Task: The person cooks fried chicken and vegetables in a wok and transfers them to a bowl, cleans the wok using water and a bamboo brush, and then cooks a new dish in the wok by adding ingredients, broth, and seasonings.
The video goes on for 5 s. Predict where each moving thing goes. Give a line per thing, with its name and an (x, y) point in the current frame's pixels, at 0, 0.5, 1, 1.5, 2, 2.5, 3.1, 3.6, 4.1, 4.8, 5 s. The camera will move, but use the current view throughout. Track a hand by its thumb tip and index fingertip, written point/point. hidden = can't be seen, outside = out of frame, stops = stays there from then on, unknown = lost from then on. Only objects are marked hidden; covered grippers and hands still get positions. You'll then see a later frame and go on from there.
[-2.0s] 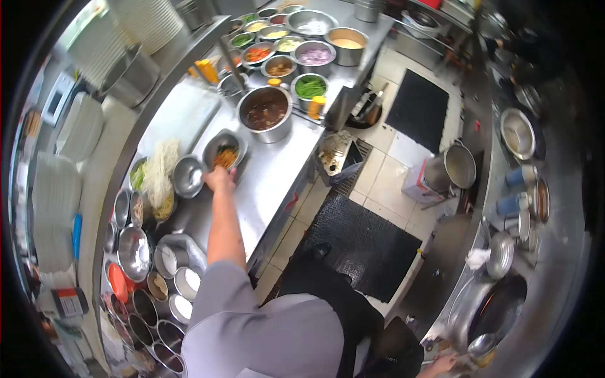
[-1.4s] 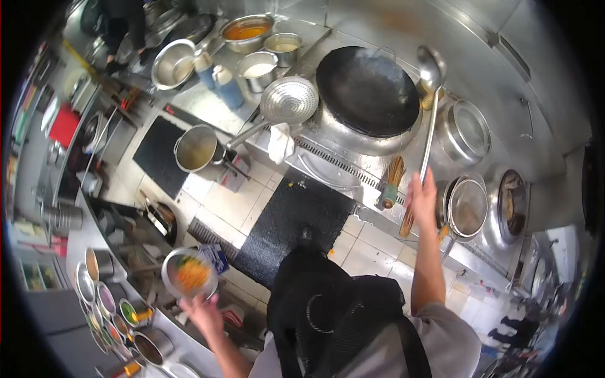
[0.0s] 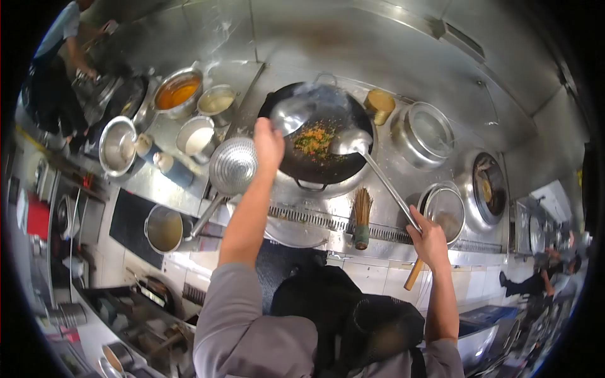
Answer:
small steel bowl: (293, 112) (197, 360) outside hidden hidden hidden hidden hidden hidden hidden hidden
steel ladle with wooden grip: (383, 180) (330, 128) (376, 174) (333, 162) (336, 183) stops
wire skimmer with wooden handle: (436, 217) (436, 217) (436, 217) (436, 217) (436, 217) (418, 161) (415, 155) (427, 173) (431, 169) (444, 201) (444, 199)
fine mesh strainer with metal handle: (443, 215) (443, 215) (443, 215) (443, 215) (443, 215) (468, 207) (440, 219) (429, 217) (432, 219) (454, 199) (462, 188)
fried chicken pieces: hidden hidden hidden hidden hidden (455, 225) (437, 221) (431, 210) (433, 208) (444, 200) (442, 197)
left hand: (274, 134)/(268, 125) (213, 365)/(212, 362) outside (199, 316)/(199, 316) (382, 267)/(381, 260) (409, 238)/(405, 233) (396, 235)/(390, 230) (406, 242)/(402, 233) (415, 243)/(411, 234) (431, 260)/(427, 258) (428, 259)/(426, 256)
right hand: (412, 227)/(413, 206) (353, 164)/(352, 149) (408, 195)/(406, 181) (345, 197)/(348, 182) (436, 261)/(450, 258) (481, 282)/(486, 270) (481, 258)/(476, 254) (464, 270)/(459, 264) (460, 278)/(455, 271) (480, 274)/(485, 260) (483, 276)/(490, 260)

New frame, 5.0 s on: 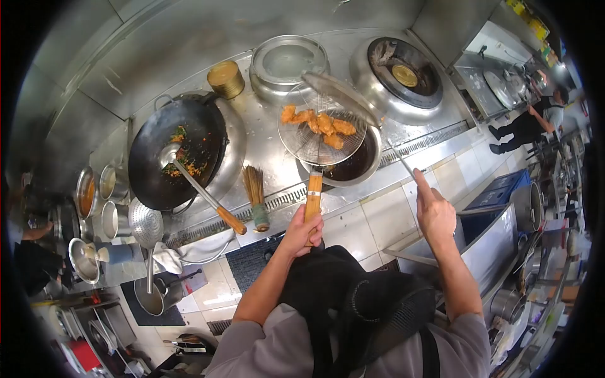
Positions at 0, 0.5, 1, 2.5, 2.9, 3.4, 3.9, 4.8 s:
steel ladle with wooden grip: (199, 189) (199, 189) (199, 189) (199, 189) (199, 189) (199, 189) (199, 189) (189, 153)
wire skimmer with wooden handle: (321, 126) (274, 118) (283, 120) (152, 136) (169, 122) (341, 147) (326, 148) (326, 148)
fine mesh strainer with metal handle: (340, 98) (341, 144) (365, 128) (348, 133) (358, 122) (349, 129) (329, 141) (326, 140)
white cloth: (167, 258) (167, 258) (167, 258) (167, 258) (167, 258) (167, 258) (167, 258) (158, 243)
fried chicken pieces: (320, 125) (269, 121) (281, 123) (152, 142) (189, 150) stops
left hand: (321, 215)/(320, 210) (289, 218)/(285, 213) (302, 211)/(296, 209) (181, 206)/(175, 205) (183, 194)/(175, 188) (333, 227)/(332, 221) (158, 259)/(154, 257) (149, 241)/(158, 230)
right hand: (420, 196)/(418, 171) (400, 200)/(399, 187) (416, 207)/(413, 196) (380, 211)/(380, 201) (389, 209)/(392, 198) (382, 208)/(382, 200) (328, 188)/(331, 172) (190, 180)/(197, 166)

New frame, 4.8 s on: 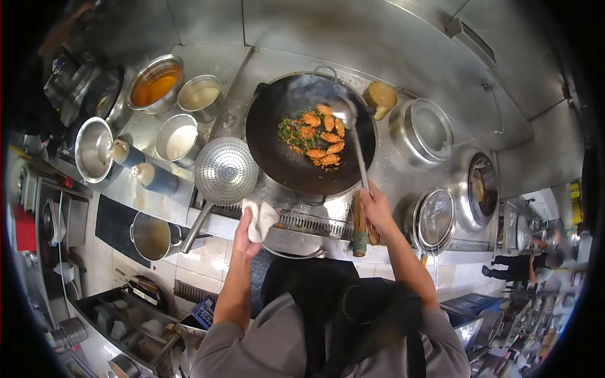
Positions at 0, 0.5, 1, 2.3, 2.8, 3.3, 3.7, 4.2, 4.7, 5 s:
steel ladle with wooden grip: (359, 159) (379, 178) (348, 162) (359, 204) (366, 226) (350, 229) (346, 200) (380, 240) (381, 214) (407, 167)
black wok: (311, 134) (310, 134) (311, 132) (313, 162) (313, 172) (312, 162) (314, 154) (312, 184) (314, 155) (318, 142)
white cloth: (260, 218) (304, 201) (302, 201) (315, 260) (309, 241) (300, 239) (306, 242) (305, 261) (312, 234) (303, 239)
fried chicken pieces: (323, 136) (323, 136) (323, 136) (313, 131) (311, 171) (307, 161) (317, 135) (306, 182) (307, 158) (312, 134)
left hand: (248, 209)/(260, 200) (299, 193)/(306, 191) (310, 192)/(308, 186) (320, 248)/(316, 239) (311, 238)/(312, 230) (301, 239)/(301, 232) (306, 236)/(307, 229) (306, 249)/(307, 244) (314, 226)/(314, 223) (306, 228)/(300, 217)
right hand: (364, 193)/(367, 179) (420, 215)/(414, 194) (374, 205)/(374, 185) (390, 248)/(389, 228) (410, 267)/(403, 246) (390, 276)/(388, 251) (370, 248)/(373, 227) (422, 276)/(414, 257) (385, 275)/(396, 256) (394, 247)/(413, 225)

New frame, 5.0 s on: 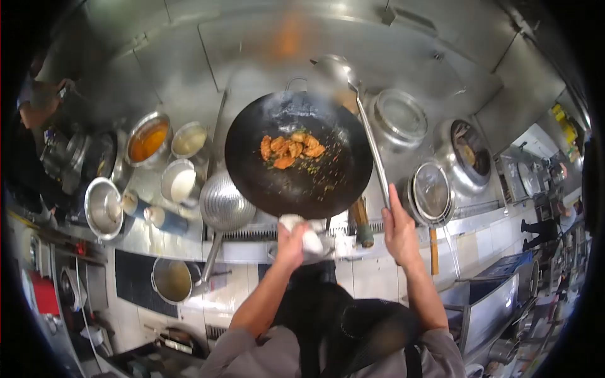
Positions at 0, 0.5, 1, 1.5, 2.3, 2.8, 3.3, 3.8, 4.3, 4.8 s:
steel ladle with wooden grip: (372, 144) (322, 238) (340, 215) (340, 214) (351, 223) (351, 224) (349, 224) (346, 224) (321, 216) (350, 224)
black wok: (299, 155) (299, 194) (293, 181) (298, 160) (305, 186) (298, 161) (303, 175) (300, 160) (311, 174) (301, 174)
white cloth: (304, 235) (286, 262) (288, 242) (281, 239) (303, 242) (288, 243) (294, 236) (287, 241) (293, 235) (292, 232)
fried chicken pieces: (291, 149) (282, 192) (296, 168) (294, 167) (303, 180) (313, 181) (309, 179) (302, 179) (272, 176) (308, 181)
left hand: (304, 224)/(297, 217) (289, 246)/(287, 238) (287, 225)/(290, 222) (282, 233)/(270, 221) (299, 224)/(303, 225) (290, 236)/(279, 225) (294, 223)/(298, 222) (287, 233)/(276, 223) (295, 224)/(296, 220) (294, 222)/(295, 218)
right hand: (383, 214)/(391, 187) (339, 246)/(332, 247) (362, 239)/(354, 232) (363, 232)/(359, 230) (374, 240)/(368, 236) (369, 236)/(366, 234) (368, 238)/(357, 231) (361, 240)/(353, 231) (348, 232)/(346, 230) (367, 239)/(360, 233)

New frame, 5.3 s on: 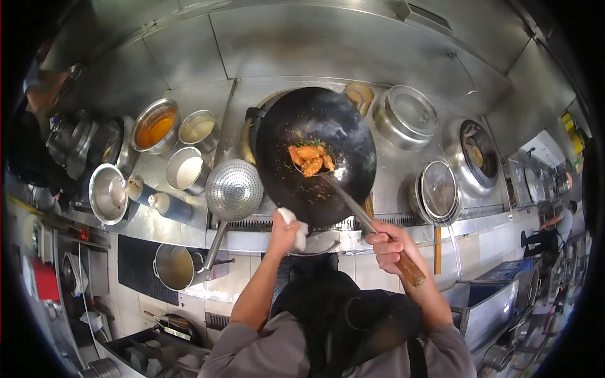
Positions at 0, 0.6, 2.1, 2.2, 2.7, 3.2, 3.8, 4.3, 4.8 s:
steel ladle with wooden grip: (354, 207) (367, 206) outside outside outside outside outside outside (415, 251)
black wok: (315, 157) (305, 140) hidden hidden hidden hidden hidden hidden (300, 143)
white cloth: (295, 230) (309, 201) outside outside outside outside outside outside (251, 263)
fried chicken pieces: (310, 159) (327, 158) outside outside outside outside outside outside hidden
left hand: (294, 223)/(287, 211) (307, 192)/(307, 191) outside outside outside outside outside outside (260, 264)/(251, 250)
right hand: (377, 223)/(377, 226) (388, 224)/(375, 216) outside outside outside outside outside outside (392, 302)/(407, 284)

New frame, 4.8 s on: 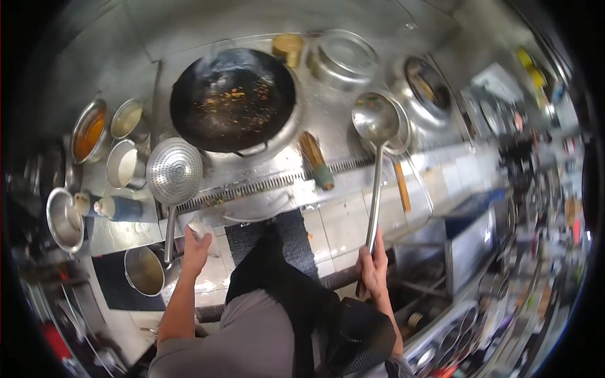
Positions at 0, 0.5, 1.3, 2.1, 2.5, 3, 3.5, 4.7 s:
steel ladle with wooden grip: (376, 189) (304, 56) (373, 72) (361, 64) (375, 70) (364, 63) (373, 68) (180, 111)
white cloth: (202, 236) (204, 211) (212, 199) (212, 199) (212, 199) (212, 199) (212, 199) hidden
left hand: (212, 235)/(200, 223) (205, 213)/(187, 205) (268, 144)/(264, 144) (269, 99)/(262, 94) (272, 142)/(265, 140) (278, 75)/(275, 77) (260, 139)/(256, 138) (181, 140)/(167, 128)
right hand: (363, 250)/(375, 227) (307, 69)/(310, 62) (373, 82)/(375, 79) (375, 90)/(374, 76) (378, 79)/(377, 78) (395, 73)/(383, 69) (377, 85)/(379, 72) (311, 168)/(324, 151)

